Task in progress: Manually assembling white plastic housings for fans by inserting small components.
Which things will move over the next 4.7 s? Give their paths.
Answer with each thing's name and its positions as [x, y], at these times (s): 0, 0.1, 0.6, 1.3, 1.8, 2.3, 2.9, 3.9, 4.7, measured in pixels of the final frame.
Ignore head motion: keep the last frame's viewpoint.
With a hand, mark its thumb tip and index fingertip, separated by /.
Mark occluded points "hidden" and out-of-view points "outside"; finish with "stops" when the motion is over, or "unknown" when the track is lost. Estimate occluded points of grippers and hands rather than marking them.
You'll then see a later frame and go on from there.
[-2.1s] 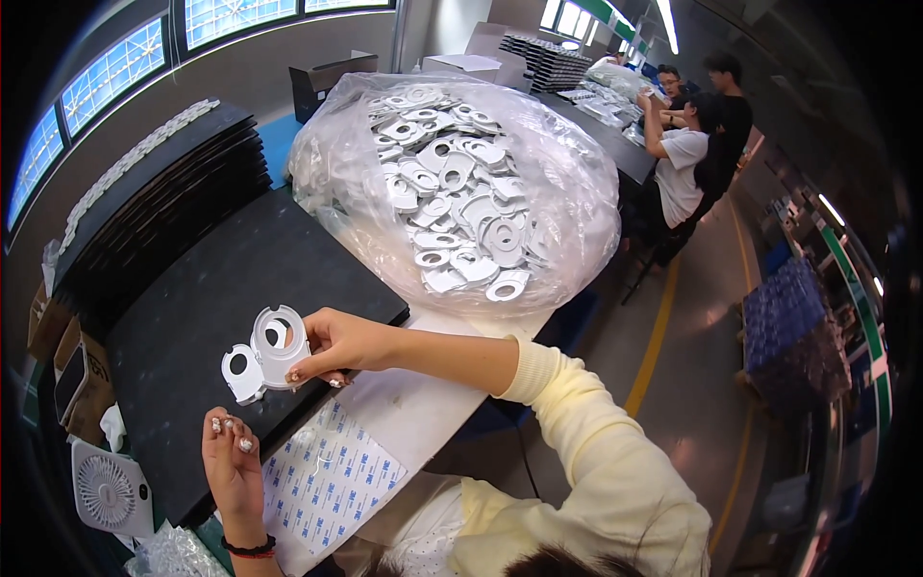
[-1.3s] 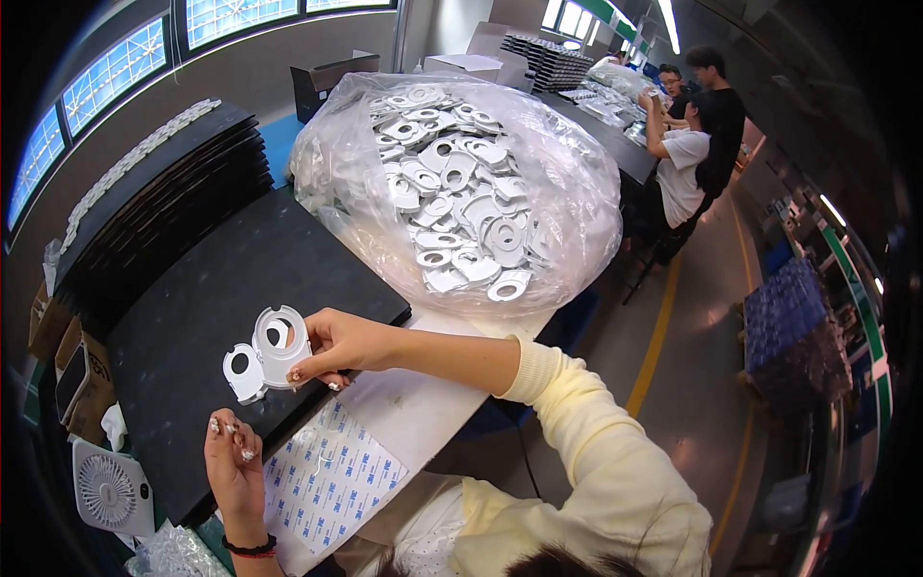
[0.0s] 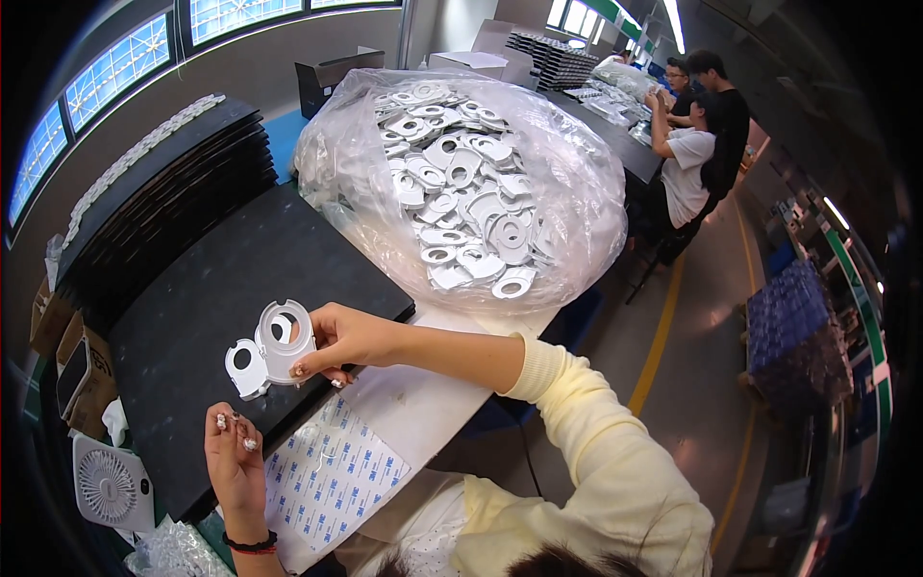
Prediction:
white plastic fan housing: [286, 342] [285, 342] [280, 344] [308, 361] [335, 458] [356, 483] [308, 372] [299, 387] [286, 402]
left hand: [231, 420]/[228, 414] [231, 420]/[229, 413] [234, 421]/[232, 413] [272, 426]/[258, 406] [248, 412]/[242, 394] [247, 413]/[246, 404] [275, 421]/[263, 405] [312, 439]/[285, 410] [310, 446]/[283, 429]
right hand: [301, 372]/[294, 366] [301, 373]/[294, 367] [294, 374]/[290, 367] [327, 391]/[316, 376] [351, 452]/[339, 449] [376, 464]/[353, 466] [327, 394]/[314, 385] [317, 414]/[304, 402] [309, 430]/[295, 420]

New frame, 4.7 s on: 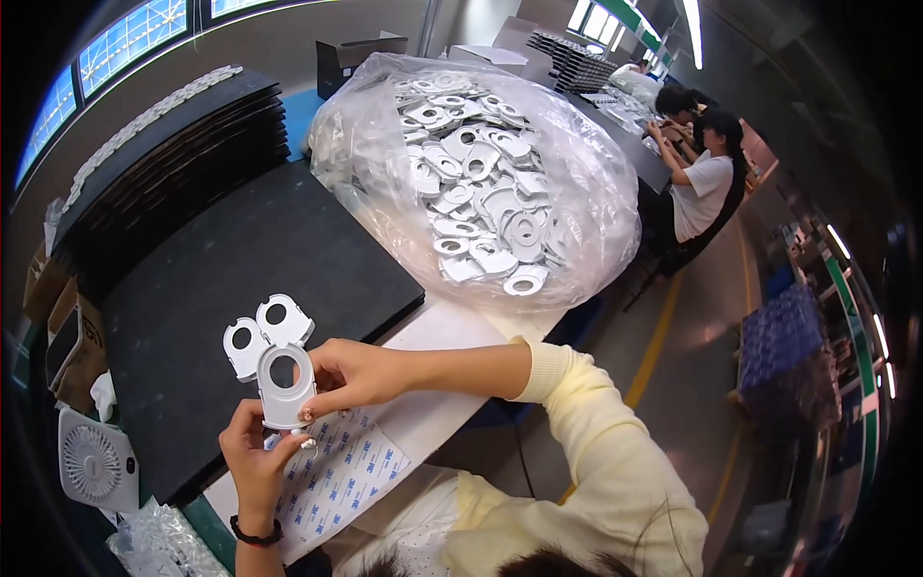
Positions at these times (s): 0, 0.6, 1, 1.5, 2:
white plastic fan housing: [286, 387] [285, 388] [288, 389] [288, 310] [324, 291]
right hand: [309, 418]/[294, 406] [310, 421]/[297, 409] [312, 421]/[302, 415] [321, 329]/[311, 310] [346, 282]/[340, 266]

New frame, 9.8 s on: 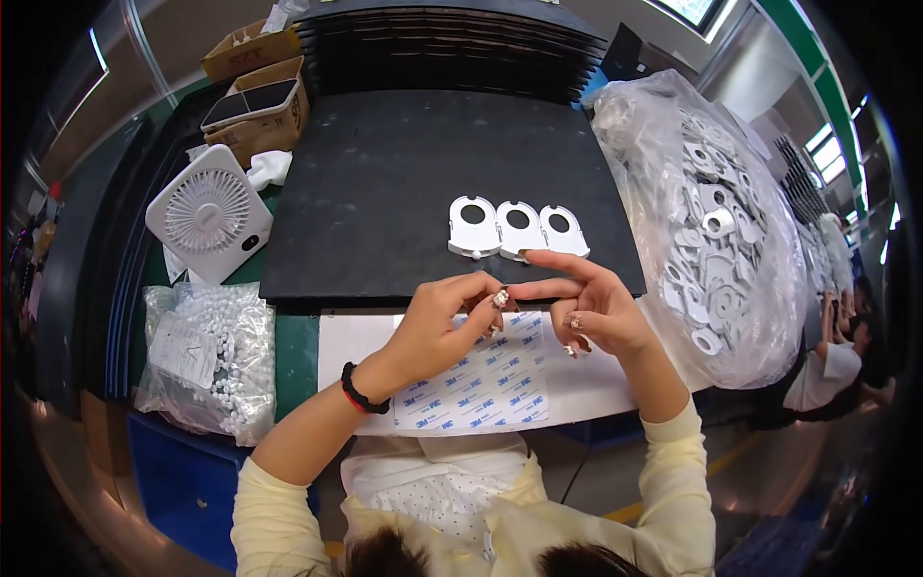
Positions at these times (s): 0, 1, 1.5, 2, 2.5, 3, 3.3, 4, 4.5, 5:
left hand: [497, 303]/[504, 308] [493, 321]/[517, 327] [499, 323]/[519, 329] [489, 323]/[513, 327] [357, 294]/[381, 284] [188, 343]/[195, 329] [204, 362]/[201, 352] [224, 368]/[214, 350] stops
right hand: [571, 320]/[533, 254] [573, 306]/[534, 242] [580, 315]/[529, 249] [610, 277]/[572, 207] [686, 246]/[656, 170] [706, 259]/[672, 174] [715, 264]/[684, 175] [730, 229]/[721, 184] [706, 222]/[704, 182] [695, 219]/[697, 183]

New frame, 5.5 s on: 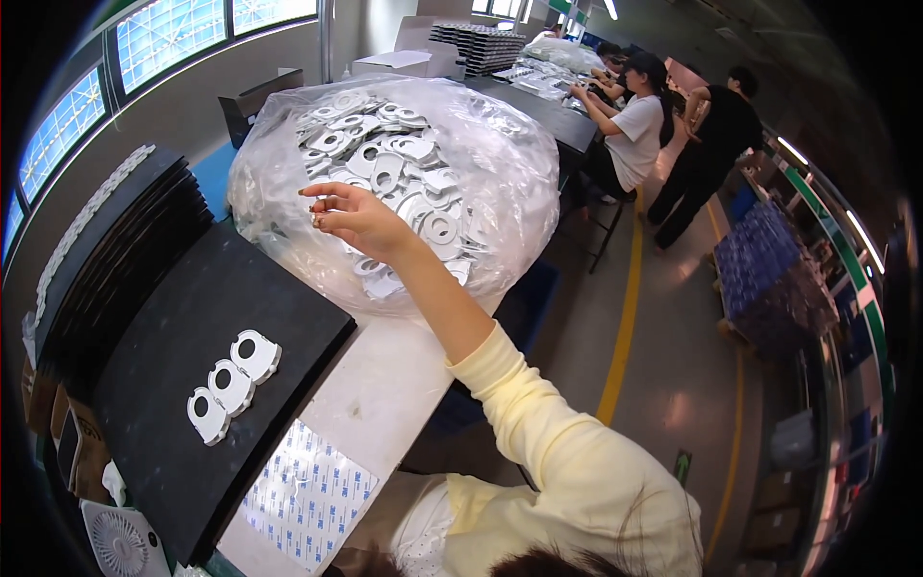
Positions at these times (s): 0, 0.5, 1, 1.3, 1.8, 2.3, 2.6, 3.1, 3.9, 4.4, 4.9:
white plastic fan housing: hidden hidden hidden hidden hidden [324, 220] [279, 272] [269, 318] [285, 405] [304, 456] [337, 492]
small white plastic peg: hidden hidden hidden hidden hidden hidden hidden hidden [205, 445] [187, 433] [203, 432]
right hand: [322, 224]/[307, 194] [321, 229]/[315, 202] [342, 237]/[347, 210] [352, 260]/[356, 245] [354, 197]/[356, 196] [324, 206]/[307, 204] [284, 253]/[266, 246] [265, 319]/[253, 313] [288, 426]/[287, 425] [316, 460]/[304, 459] [345, 477]/[321, 482]

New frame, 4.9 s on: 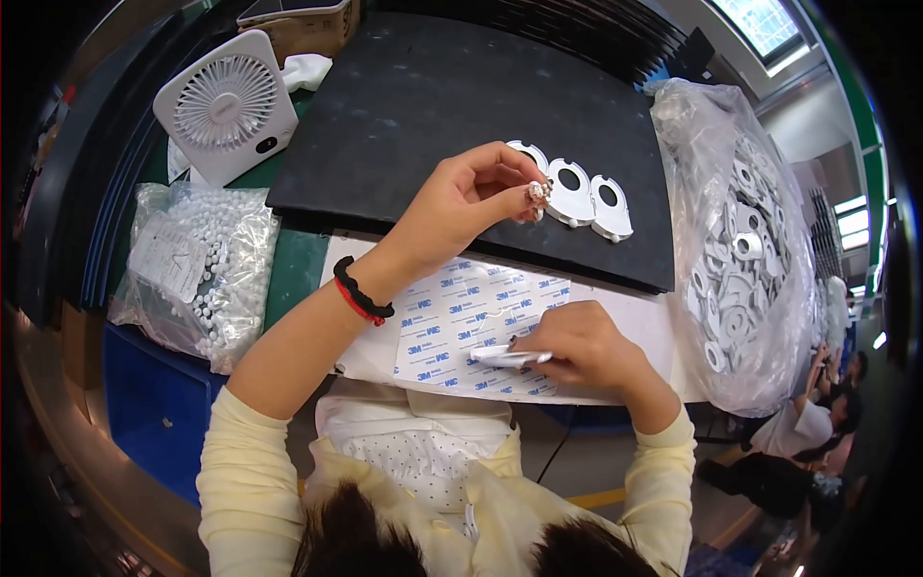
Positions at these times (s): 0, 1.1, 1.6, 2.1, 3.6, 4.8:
white plastic fan housing: [509, 356] [593, 246] [594, 253] [670, 191] [624, 210] [624, 210]
small white plastic peg: [542, 189] [561, 277] [564, 287] hidden hidden hidden
left hand: [536, 197]/[540, 187] [551, 287]/[562, 248] [555, 293]/[554, 256] [558, 270]/[572, 265] [562, 328]/[529, 309] [558, 408]/[546, 374]
right hand: [538, 360]/[529, 343] [588, 272]/[580, 262] [583, 284]/[578, 274] [671, 214]/[677, 198] [649, 222]/[659, 194] [646, 237]/[653, 195]

